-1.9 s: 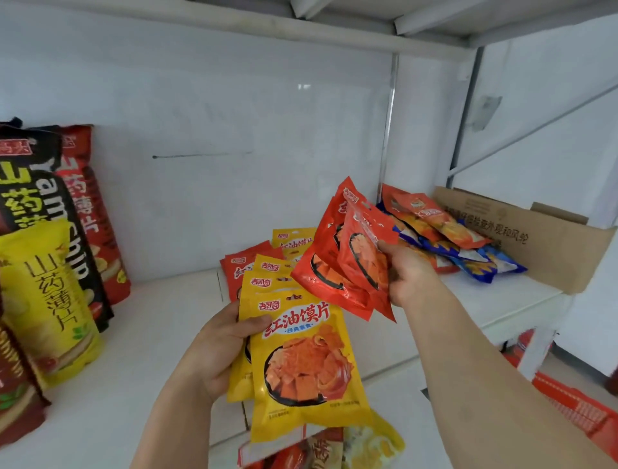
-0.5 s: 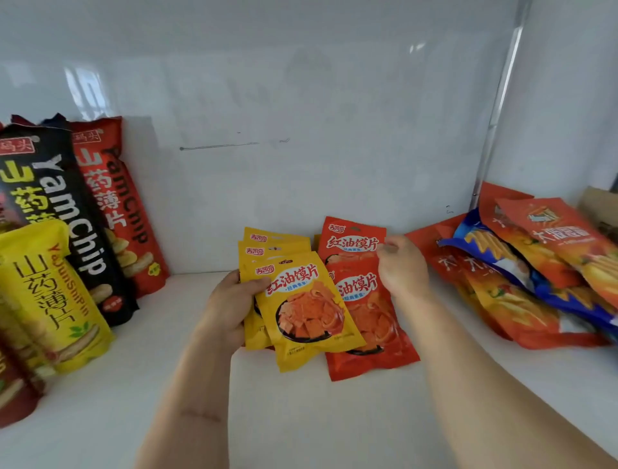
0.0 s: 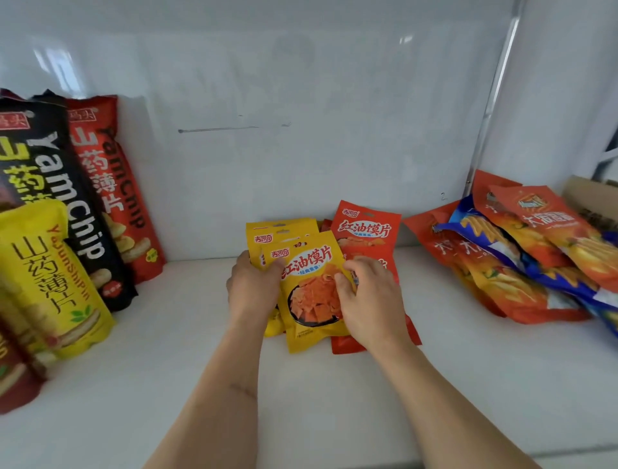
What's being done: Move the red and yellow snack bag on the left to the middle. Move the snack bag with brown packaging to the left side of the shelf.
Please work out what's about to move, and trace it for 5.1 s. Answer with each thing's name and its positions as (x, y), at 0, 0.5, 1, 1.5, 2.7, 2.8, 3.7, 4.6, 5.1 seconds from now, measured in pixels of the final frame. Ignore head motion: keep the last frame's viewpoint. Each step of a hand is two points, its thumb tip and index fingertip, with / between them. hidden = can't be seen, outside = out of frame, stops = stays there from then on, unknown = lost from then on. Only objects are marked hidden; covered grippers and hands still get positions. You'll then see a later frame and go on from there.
bunch of yellow snack packets: (307, 290) (324, 288) (326, 301) (317, 300) (341, 294) stops
brown yam chip bag: (15, 372) (15, 372) (15, 372) (15, 372) (15, 372) (15, 372) outside outside outside
left hand: (282, 254)/(267, 254) (298, 255)/(275, 256) (271, 261)/(254, 250) (265, 302)/(257, 306) outside outside outside outside outside
right hand: (339, 274)/(343, 267) (352, 280)/(354, 276) (349, 282)/(353, 279) (304, 291)/(310, 287) outside outside outside outside outside

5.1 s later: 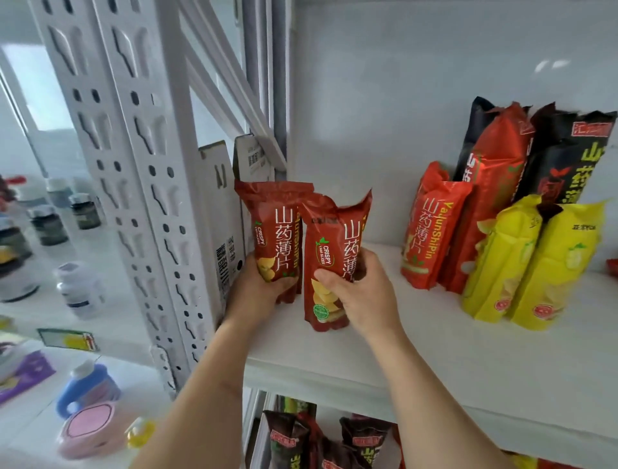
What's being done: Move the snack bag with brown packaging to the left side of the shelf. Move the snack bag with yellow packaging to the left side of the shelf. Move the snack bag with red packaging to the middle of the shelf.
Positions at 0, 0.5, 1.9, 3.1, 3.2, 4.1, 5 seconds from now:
brown yam chip bag: (275, 240) (272, 235) (261, 188) stops
brown yam chip bag: (333, 259) (330, 252) (368, 224) stops
yellow yam chip bag: (502, 259) (502, 259) (517, 256) (290, 281) (277, 276) (268, 262) (268, 262)
yellow yam chip bag: (557, 264) (557, 264) (558, 260) (378, 280) (362, 281) (328, 264) (328, 264)
left hand: (298, 277)/(270, 252) (295, 285)/(261, 260) (522, 284)/(464, 250) (306, 315)/(277, 292) (297, 307)/(269, 292) (367, 314)/(353, 295) (377, 217)/(372, 218)
right hand: (312, 270)/(340, 249) (308, 262)/(342, 241) (550, 267)/(610, 259) (372, 288)/(376, 268) (356, 290)/(362, 270) (400, 260)/(414, 252) (412, 235)/(460, 223)

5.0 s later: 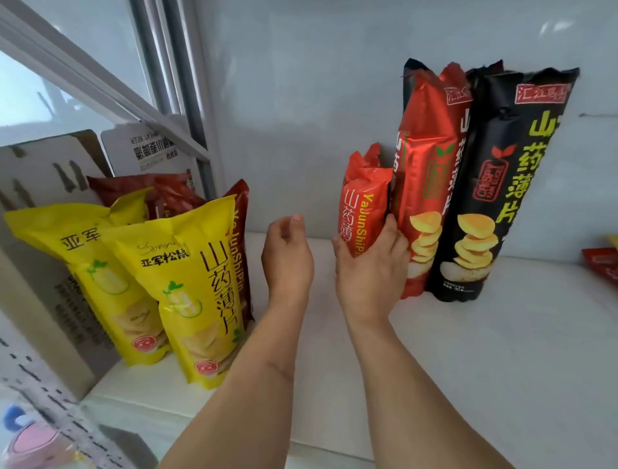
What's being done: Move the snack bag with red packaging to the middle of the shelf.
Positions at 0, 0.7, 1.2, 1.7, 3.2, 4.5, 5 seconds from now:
small red yam chip bag: (365, 218) (391, 241) (414, 248) (430, 255) (381, 312) (276, 307) (276, 307)
small red yam chip bag: (363, 160) (363, 160) (367, 203) (369, 209) (282, 269) (308, 256) (308, 256)
left hand: (293, 215)/(294, 216) (308, 192)/(320, 200) (356, 182)/(360, 192) (376, 214)/(356, 210) (302, 266)/(268, 245) (262, 397)/(261, 381) (430, 369)/(424, 356)
right hand: (337, 235)/(394, 218) (365, 255)/(413, 218) (377, 272)/(441, 235) (393, 279)/(450, 244) (345, 353)/(386, 290) (287, 342)/(326, 289) (446, 315)/(460, 283)

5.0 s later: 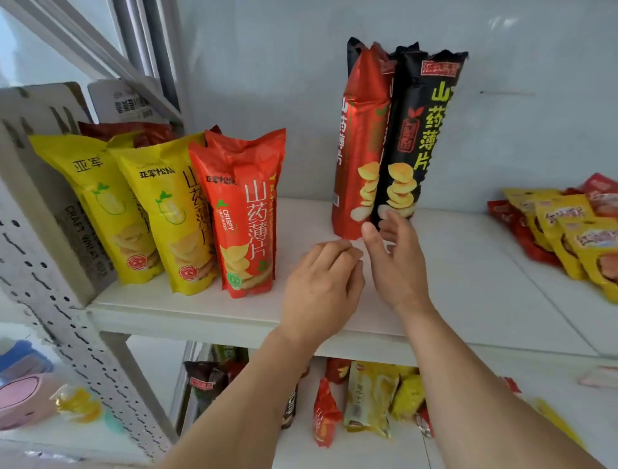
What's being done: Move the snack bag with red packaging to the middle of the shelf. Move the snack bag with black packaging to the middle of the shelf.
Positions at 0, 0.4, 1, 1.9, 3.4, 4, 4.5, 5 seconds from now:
tall black YamChip bag: (418, 140) (418, 140) (417, 142) (421, 151) (343, 149) stops
tall red YamChip bag: (363, 143) (363, 143) (363, 143) (363, 143) (378, 136) (377, 142) (422, 149) (430, 156)
left hand: (354, 258)/(353, 254) (401, 220)/(399, 212) (398, 176)/(390, 168) (386, 165)/(391, 159) (401, 199)/(395, 202) (394, 199)/(388, 200) (437, 173)/(381, 155) (452, 189)/(406, 161)
right hand: (366, 223)/(382, 208) (423, 195)/(431, 187) (405, 180)/(420, 163) (397, 210)/(428, 184) (375, 176)/(380, 166) (361, 196)/(368, 177) (402, 209)/(415, 183) (411, 224)/(430, 191)

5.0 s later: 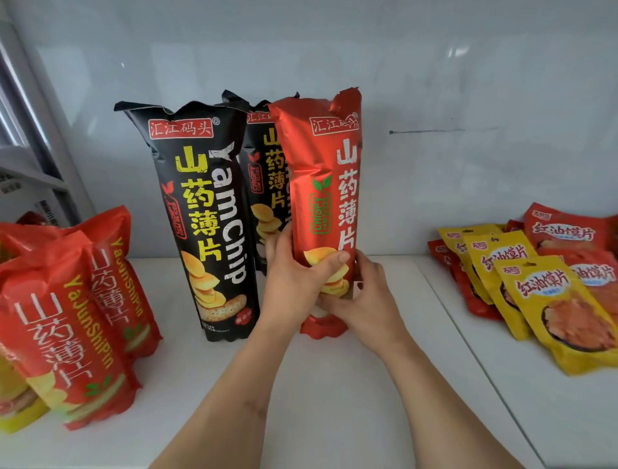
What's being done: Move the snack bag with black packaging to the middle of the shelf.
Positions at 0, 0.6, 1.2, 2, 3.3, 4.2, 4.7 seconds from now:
tall red YamChip bag: (322, 215) (317, 212) (324, 208) (332, 209) (363, 204) (369, 202) (372, 200)
tall red YamChip bag: hidden hidden (354, 196) (375, 198) (339, 189) stops
left hand: (349, 253)/(305, 219) (333, 250)/(312, 225) (336, 245)/(313, 225) (347, 237)/(321, 221) (377, 233)/(350, 220) (374, 244)/(362, 229) (363, 248)/(353, 234)
right hand: (310, 297)/(338, 249) (360, 226)/(362, 221) (344, 220)/(334, 218) (361, 233)/(357, 222) (393, 226)/(384, 218) (363, 270)/(381, 235) (362, 272)/(382, 232)

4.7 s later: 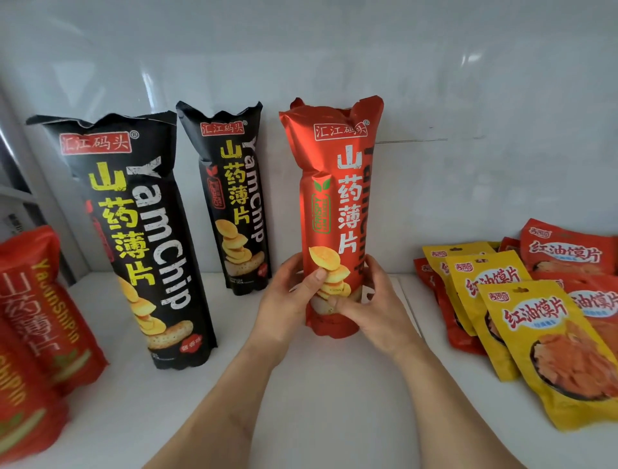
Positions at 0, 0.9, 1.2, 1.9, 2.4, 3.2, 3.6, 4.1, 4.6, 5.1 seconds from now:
tall black YamChip bag: (137, 240) (141, 240) (160, 235) (210, 219) (212, 218) (220, 218) (227, 217) (247, 218) (254, 216) (254, 219)
tall black YamChip bag: (232, 198) (232, 198) (232, 198) (232, 198) (232, 198) (199, 113) (209, 112) (232, 111) stops
left hand: (324, 270)/(317, 254) (137, 259)/(94, 236) (161, 261)/(130, 239) (215, 247)/(183, 225) (210, 247)/(200, 234) (201, 226)/(231, 216) (209, 232)/(240, 222) (233, 237)/(258, 227) (243, 253)/(260, 245) (224, 272)/(219, 257)
right hand: (321, 297)/(348, 252) (155, 345)/(226, 290) (145, 339)/(210, 292) (204, 305)/(248, 267) (199, 300)/(252, 264) (218, 304)/(242, 265) (229, 304)/(248, 262) (230, 297)/(275, 259) (234, 293)/(284, 261) (254, 321)/(277, 299)

